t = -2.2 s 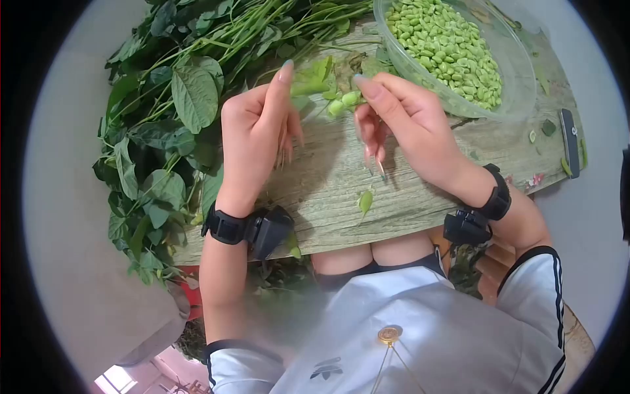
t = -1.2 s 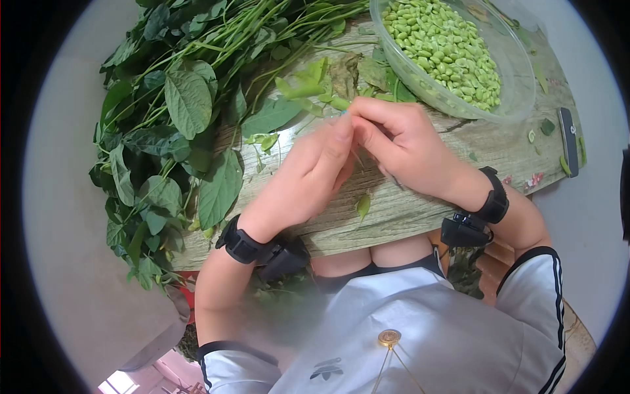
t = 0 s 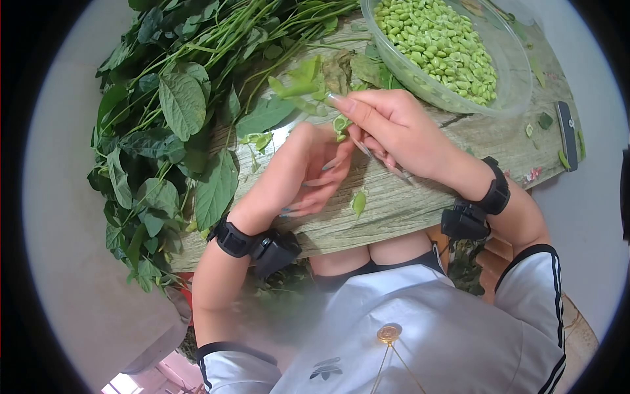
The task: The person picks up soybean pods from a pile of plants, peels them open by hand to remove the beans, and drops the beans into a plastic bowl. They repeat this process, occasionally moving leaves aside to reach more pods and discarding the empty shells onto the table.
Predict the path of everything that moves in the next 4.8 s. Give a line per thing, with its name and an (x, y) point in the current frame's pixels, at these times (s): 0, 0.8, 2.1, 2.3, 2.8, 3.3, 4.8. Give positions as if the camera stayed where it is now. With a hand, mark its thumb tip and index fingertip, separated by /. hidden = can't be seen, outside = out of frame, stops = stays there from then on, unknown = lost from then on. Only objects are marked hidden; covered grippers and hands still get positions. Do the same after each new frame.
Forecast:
green soybean pod: (341, 127) (342, 119) (341, 109) (360, 102) hidden hidden hidden
left hand: (325, 123)/(332, 161) (328, 117)/(330, 160) (305, 89)/(336, 157) (277, 74)/(305, 131) (310, 150)/(305, 192) (350, 129)/(333, 124) (432, 68)/(418, 26)
right hand: (342, 103)/(364, 147) (346, 93)/(368, 134) (354, 90)/(353, 133) (392, 100)/(361, 83) (427, 86)/(410, 53) (466, 133)/(452, 112) (355, 212)/(372, 193)

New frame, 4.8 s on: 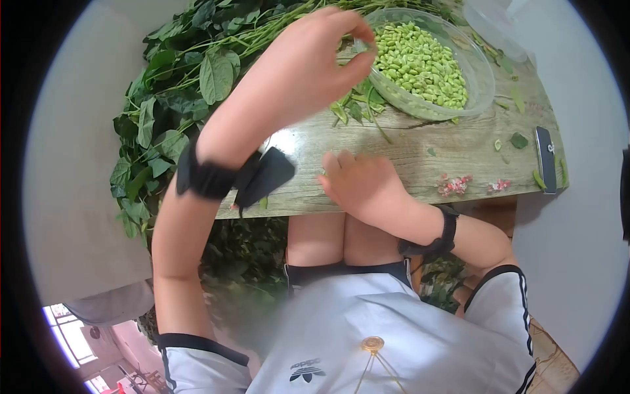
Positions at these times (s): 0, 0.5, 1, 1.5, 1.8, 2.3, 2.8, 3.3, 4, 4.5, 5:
bunch of leafy soybean plants: (234, 41) (234, 41) (234, 41) (234, 41) (234, 41) (234, 41) (234, 41) (245, 42) (238, 27) (232, 37) (231, 34)
left hand: (368, 60)/(366, 38) (355, 316)/(355, 327) (262, 225)/(250, 193) (188, 78)/(207, 49) (216, 47)/(233, 25) (231, 47)/(243, 38) (261, 53)/(273, 47) (239, 67)/(244, 53) (220, 19)/(216, 10) (218, 37)/(214, 22) (187, 60)/(195, 42)
right hand: (323, 181)/(339, 168) (311, 156)/(332, 147) (302, 113)/(326, 107) (328, 89)/(348, 84) (338, 46)/(344, 32) outside outside (321, 23)/(321, 15) (322, 18)/(322, 14) (374, 21)/(371, 8) (327, 4)/outside

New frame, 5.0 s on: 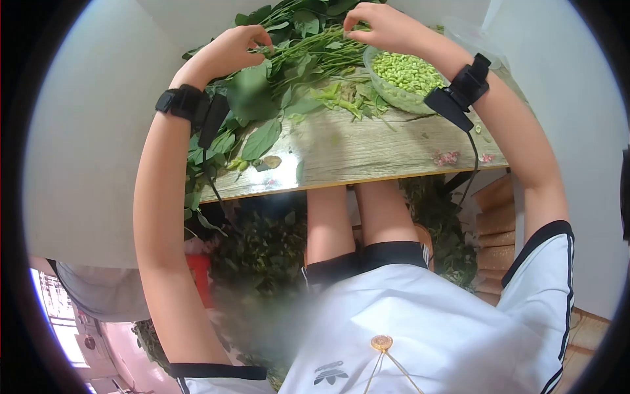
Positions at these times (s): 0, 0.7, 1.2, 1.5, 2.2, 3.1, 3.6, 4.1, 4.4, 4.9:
left hand: (260, 57)/(263, 49) (274, 86)/(279, 83) (300, 107)/(298, 98) (301, 104)/(297, 96) (302, 83)/(302, 79) (296, 99)/(317, 84) (287, 87)/(303, 80) (285, 88)/(293, 74) (261, 81)/(268, 64) (261, 45)/(260, 35)
right hand: (348, 33)/(348, 28) (352, 61)/(342, 55) (331, 74)/(325, 68) (331, 66)/(327, 60) (349, 62)/(347, 58) (357, 66)/(357, 63) (371, 68)/(369, 66) (364, 64)/(361, 64) (344, 60)/(339, 55) (353, 54)/(344, 41)

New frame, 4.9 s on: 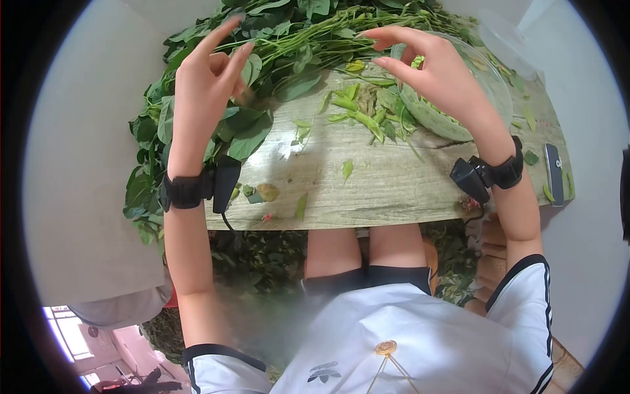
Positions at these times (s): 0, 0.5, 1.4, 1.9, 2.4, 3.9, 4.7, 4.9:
green soybean pod: hidden hidden hidden hidden hidden hidden (361, 19) (356, 70)
left hand: (243, 42)/(243, 23) (234, 26)/(241, 8) (231, 44)/(249, 15) (253, 41)/(217, 14) (303, 56)/(298, 22) (347, 37)/(342, 27) (350, 28)/(348, 39) (345, 71)/(355, 101)
right hand: (386, 61)/(372, 37) (363, 47)/(352, 21) (377, 42)/(384, 2) (403, 41)/(404, 6) (415, 32)/(410, 11) (364, 24)/(358, 10) (379, 23)/outside (357, 81)/(350, 43)

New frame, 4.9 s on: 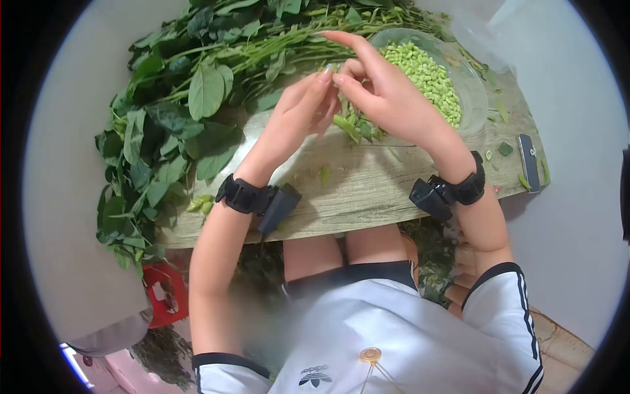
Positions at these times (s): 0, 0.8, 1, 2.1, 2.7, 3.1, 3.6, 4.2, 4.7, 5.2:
green soybean pod: (335, 71) (362, 84) (346, 100) (341, 111) (336, 110) (335, 108) (328, 112) (336, 114) (332, 128) (327, 141)
left hand: (322, 72)/(332, 104) (323, 96)/(339, 123) (324, 99)/(343, 124) (327, 100)/(333, 141) (327, 97)/(318, 147) (321, 95)/(314, 144) (319, 100)/(336, 136) (327, 107)/(338, 128) (328, 108)/(330, 133) (280, 77)/(295, 111)
right hand: (337, 83)/(328, 43) (367, 85)/(363, 51) (349, 101)/(352, 55) (334, 135)/(346, 122) (334, 130)/(345, 126) (331, 123)/(331, 129) (333, 106)/(327, 130) (342, 100)/(351, 138) (324, 135)/(339, 136) (319, 152)/(333, 150)

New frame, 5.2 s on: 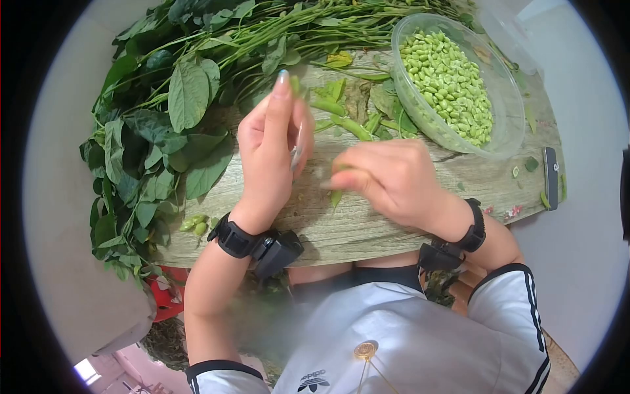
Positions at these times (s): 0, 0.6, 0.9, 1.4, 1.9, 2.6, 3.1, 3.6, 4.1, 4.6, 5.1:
green soybean pod: (343, 168) (356, 127) (359, 140) (394, 129) (501, 42) hidden hidden hidden hidden hidden hidden
green soybean pod: hidden hidden hidden hidden hidden (324, 101) (325, 75) (338, 126) (344, 133) (351, 140) (353, 131)
left hand: (277, 80)/(299, 127) (346, 128)/(342, 178) (346, 130)/(344, 180) (307, 97)/(316, 147) (301, 92)/(317, 134) (318, 112)/(308, 93) (322, 103)/(315, 95) (330, 107)/(340, 122) (358, 130)/(367, 151) (329, 109)/(341, 137) (337, 102)/(338, 163)
right hand: (332, 185)/(349, 179) (356, 133)/(359, 146) (357, 127)/(345, 157) (370, 138)/(368, 116) (489, 50)/(486, 23) (439, 107)/(398, 65) (355, 155)/(348, 102) (367, 140)/(358, 109) (351, 169)/(346, 85) (352, 163)/(358, 140) (357, 143)/(368, 130)

